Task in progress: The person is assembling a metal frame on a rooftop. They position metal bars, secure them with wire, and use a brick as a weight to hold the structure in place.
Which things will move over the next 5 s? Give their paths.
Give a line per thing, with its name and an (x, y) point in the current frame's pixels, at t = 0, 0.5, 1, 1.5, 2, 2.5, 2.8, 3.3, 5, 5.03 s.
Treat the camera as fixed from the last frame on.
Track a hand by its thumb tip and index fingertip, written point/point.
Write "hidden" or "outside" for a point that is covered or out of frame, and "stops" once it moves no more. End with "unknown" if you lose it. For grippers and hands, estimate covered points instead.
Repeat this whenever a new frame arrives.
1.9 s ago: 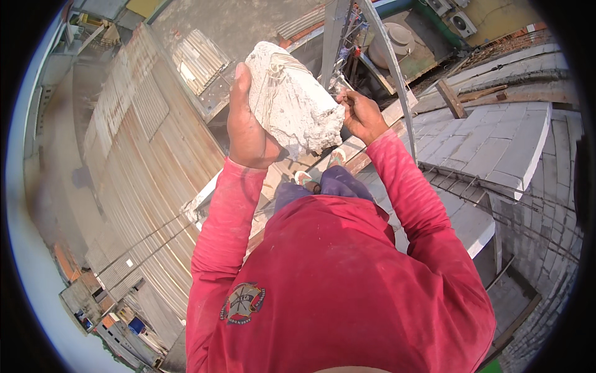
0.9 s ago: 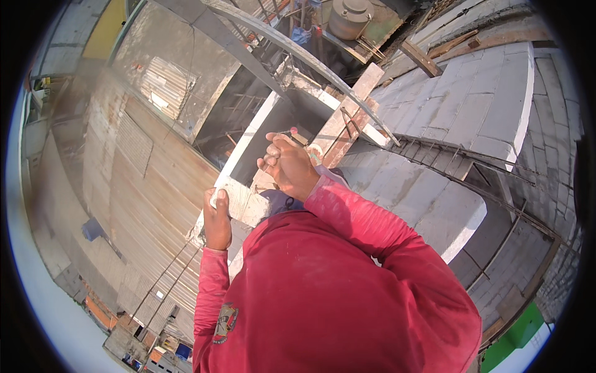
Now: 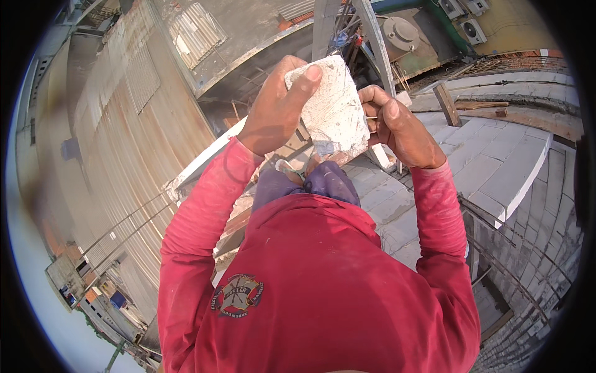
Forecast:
white brick wrapped with string: (331, 107) (349, 102) (404, 60) (417, 91) (450, 48) (411, 57) (424, 63) (428, 74) (465, 109) (465, 109)
pink plumb bob on a string: (320, 120) (300, 120) (271, 120) (252, 131) (262, 136) (274, 143) (282, 147) (322, 128) (342, 130) (342, 130)
left hand: (315, 70)/(313, 80) (295, 45)/(337, 58) (348, 83)/(326, 83) (312, 68)/(300, 83) (308, 115)/(334, 70) (339, 104)/(337, 78) (321, 64)/(338, 64) (296, 22)/(299, 20) outside outside
right hand: (382, 95)/(352, 105) (378, 114)/(371, 86) (427, 71)/(422, 55) (438, 99)/(439, 72) (482, 78)/(459, 45) (449, 80)/(413, 25) (466, 83)/(442, 33) (468, 88)/(446, 39) (488, 118)/(467, 92) (487, 118)/(466, 92)

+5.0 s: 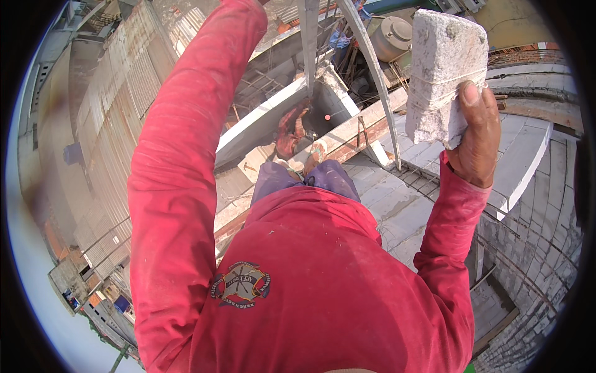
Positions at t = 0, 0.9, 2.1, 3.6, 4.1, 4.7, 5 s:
white brick wrapped with string: (446, 77) (444, 84) (447, 89) (449, 93) (432, 91) (369, 135) (387, 155)
pink plumb bob on a string: (327, 117) (336, 112) (346, 116) (347, 111) (344, 114) (283, 129) (260, 137)
left hand: outside outside outside outside outside (344, 139)/(363, 114) (347, 178)/(370, 119)
right hand: (469, 81)/(448, 63) (464, 87)/(446, 68) (466, 91)/(445, 77) (468, 95)/(448, 79) (450, 89)/(430, 72) (376, 143)/(376, 112) (385, 178)/(393, 106)

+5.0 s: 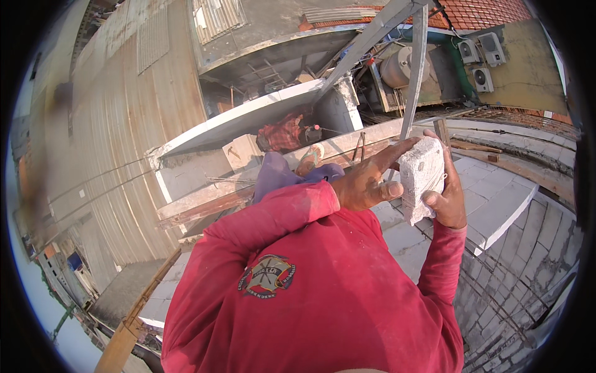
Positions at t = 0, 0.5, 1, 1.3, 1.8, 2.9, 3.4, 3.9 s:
white brick wrapped with string: (422, 178) (398, 177) (411, 173) (406, 187) (395, 194) (209, 125) (207, 142) (218, 126)
pink plumb bob on a string: (317, 127) (311, 127) (314, 125) (316, 126) (318, 124) (300, 134) (331, 151) (367, 166)
left hand: (402, 190)/(416, 144) (405, 198)/(399, 147) (394, 163)/(395, 141) (377, 172)/(390, 147) (397, 205)/(399, 178) (189, 135)/(209, 112) (190, 149)/(197, 132) (203, 133)/(209, 118)
right hand: (424, 197)/(432, 138) (391, 208)/(410, 143) (412, 202)/(401, 164) (428, 198)/(402, 175) (407, 177)/(381, 168) (476, 99)/(433, 79) (472, 99)/(447, 97) (464, 87)/(456, 72)

